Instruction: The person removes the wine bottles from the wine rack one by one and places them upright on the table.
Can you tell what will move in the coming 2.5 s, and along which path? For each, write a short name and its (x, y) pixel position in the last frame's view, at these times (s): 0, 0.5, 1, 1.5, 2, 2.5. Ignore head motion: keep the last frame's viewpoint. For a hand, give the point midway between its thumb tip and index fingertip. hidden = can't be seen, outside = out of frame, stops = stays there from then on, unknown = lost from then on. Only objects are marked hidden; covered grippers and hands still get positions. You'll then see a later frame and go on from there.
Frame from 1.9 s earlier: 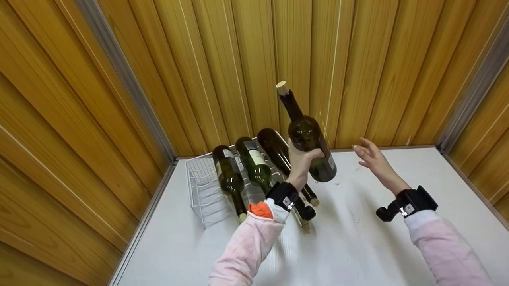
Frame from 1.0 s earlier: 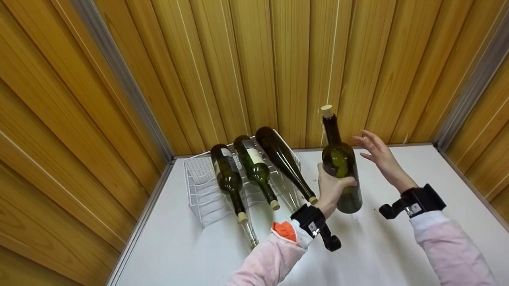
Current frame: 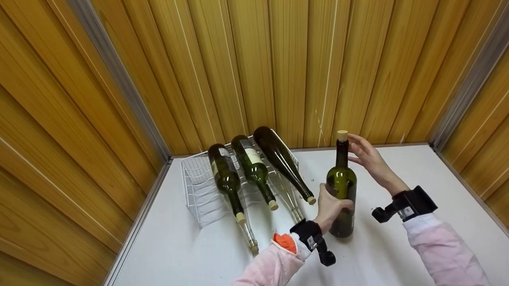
dark green wine bottle: (341, 191) (339, 192) (338, 193) (342, 182) (356, 165) (350, 154)
right hand: (354, 142) (330, 151) (331, 158) (341, 150) (362, 133) (361, 124)

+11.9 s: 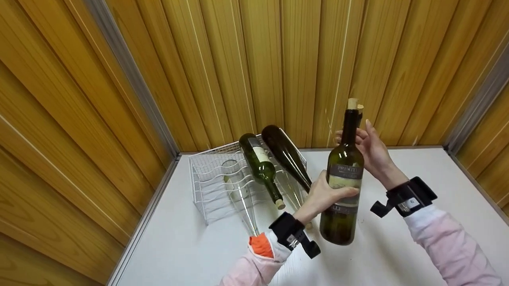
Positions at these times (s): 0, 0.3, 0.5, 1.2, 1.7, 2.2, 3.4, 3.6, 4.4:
olive wine bottle with gray and cream label: (344, 181) (352, 187) (353, 190) (352, 193) (355, 192) (372, 186) (378, 155) stops
left hand: (353, 186) (360, 192) (362, 195) (361, 199) (360, 202) (358, 196) (351, 203) stops
right hand: (360, 127) (358, 126) (359, 127) (353, 133) (356, 144) (372, 140) (391, 123) stops

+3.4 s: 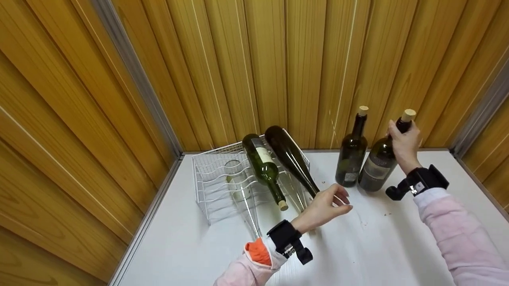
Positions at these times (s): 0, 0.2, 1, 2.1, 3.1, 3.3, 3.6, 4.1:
left hand: (355, 206) (353, 208) (353, 209) (350, 209) (343, 199) (336, 191) (316, 177) (269, 162)
right hand: (396, 125) (395, 126) (393, 125) (384, 122) (351, 140) (345, 153) (341, 167) (342, 182)

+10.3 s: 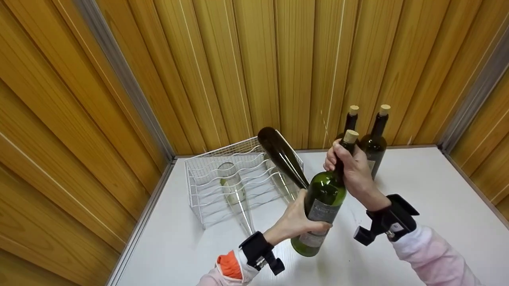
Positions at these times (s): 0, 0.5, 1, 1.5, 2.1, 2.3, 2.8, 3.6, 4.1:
green wine bottle with gray and white label: (323, 203) (340, 203) (362, 197) (374, 185) (380, 180) (380, 179) (381, 177) stops
left hand: (327, 214) (326, 207) (313, 205) (311, 209) (309, 211) (308, 211) (309, 212) (294, 191) (272, 163)
right hand: (337, 150) (351, 150) (369, 152) (384, 149) (389, 144) (390, 143) (394, 140) (396, 135) (411, 137)

